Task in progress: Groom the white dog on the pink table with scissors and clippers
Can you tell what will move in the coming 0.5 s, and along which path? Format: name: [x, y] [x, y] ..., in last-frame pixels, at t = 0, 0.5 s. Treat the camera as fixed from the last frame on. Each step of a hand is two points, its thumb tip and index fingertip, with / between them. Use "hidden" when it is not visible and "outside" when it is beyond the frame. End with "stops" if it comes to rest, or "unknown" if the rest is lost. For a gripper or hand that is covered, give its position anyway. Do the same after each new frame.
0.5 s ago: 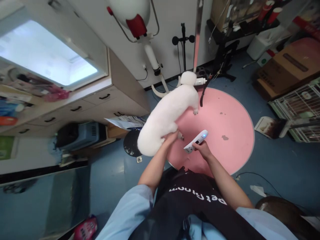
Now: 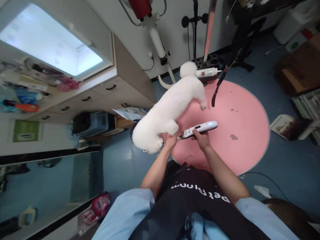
right hand: [191, 129]/[193, 129] [185, 127]/[188, 131]

